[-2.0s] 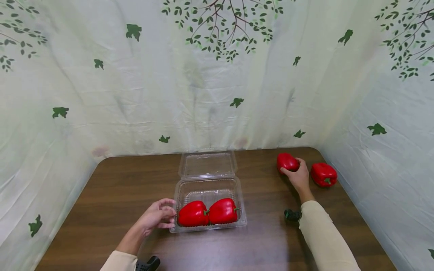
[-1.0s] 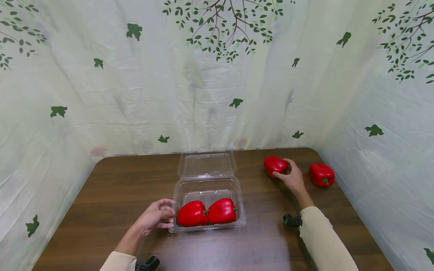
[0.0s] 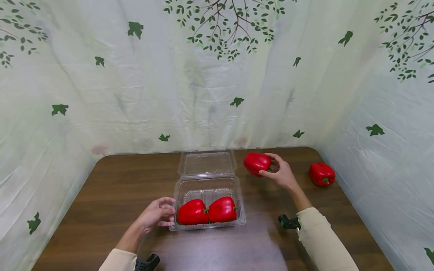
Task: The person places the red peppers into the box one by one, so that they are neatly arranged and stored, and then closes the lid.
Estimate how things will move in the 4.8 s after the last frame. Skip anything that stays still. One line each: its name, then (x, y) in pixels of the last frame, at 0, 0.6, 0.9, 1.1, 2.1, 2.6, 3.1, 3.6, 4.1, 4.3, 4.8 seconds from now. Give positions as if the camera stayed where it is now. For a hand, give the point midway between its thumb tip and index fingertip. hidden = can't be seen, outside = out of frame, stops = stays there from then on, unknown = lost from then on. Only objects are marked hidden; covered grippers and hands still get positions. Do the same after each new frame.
red bell pepper: (257, 164) (240, 169) (233, 172) (228, 174) (211, 181) (204, 184) (198, 187) (195, 187) stops
right hand: (257, 163) (241, 167) (233, 169) (229, 171) (211, 177) (203, 179) (197, 182) (194, 184) (192, 185) stops

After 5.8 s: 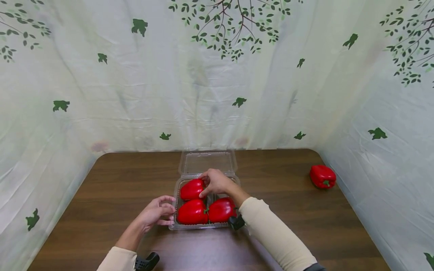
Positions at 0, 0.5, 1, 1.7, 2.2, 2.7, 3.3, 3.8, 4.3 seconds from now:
right hand: (192, 188) (193, 188) (193, 188) (207, 174) (244, 158) (280, 158) (309, 163) (313, 172) (314, 173)

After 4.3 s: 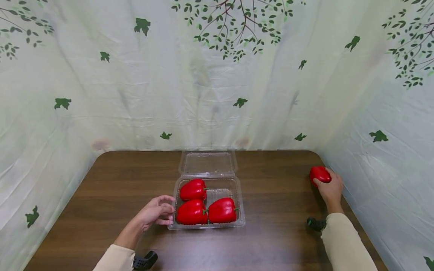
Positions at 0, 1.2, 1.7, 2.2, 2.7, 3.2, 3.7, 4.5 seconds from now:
red bell pepper: (320, 176) (294, 174) (277, 174) (265, 175) (250, 176) (238, 179) (230, 181) (224, 184)
right hand: (315, 174) (289, 173) (274, 173) (262, 173) (249, 174) (238, 175) (230, 177) (221, 180)

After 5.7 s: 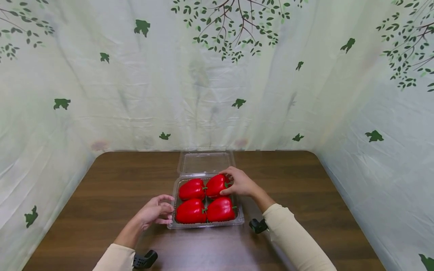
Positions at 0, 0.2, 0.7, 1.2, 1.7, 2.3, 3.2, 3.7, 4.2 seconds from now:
right hand: (213, 183) (213, 184) (214, 184) (215, 184) (214, 184) (214, 183) (228, 161) stops

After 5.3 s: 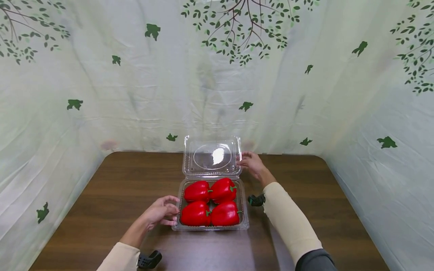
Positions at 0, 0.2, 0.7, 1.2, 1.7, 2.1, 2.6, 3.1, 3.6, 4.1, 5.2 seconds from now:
clear plastic box with hinged lid: (211, 188) (211, 187) (210, 187) (210, 188) (210, 189) (210, 190) (210, 194) (210, 197) (209, 199) stops
right hand: (233, 158) (233, 158) (233, 155) (233, 151) (235, 150) (238, 148) (240, 154) (235, 166) (234, 185) (232, 200) (232, 214)

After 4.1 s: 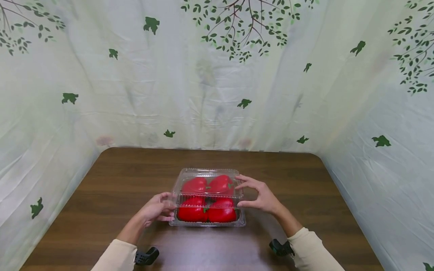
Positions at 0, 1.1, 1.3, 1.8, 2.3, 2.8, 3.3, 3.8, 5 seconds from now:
right hand: (230, 197) (229, 210) (229, 211) (229, 211) (230, 212) (229, 212) (231, 210) (237, 200) (234, 211)

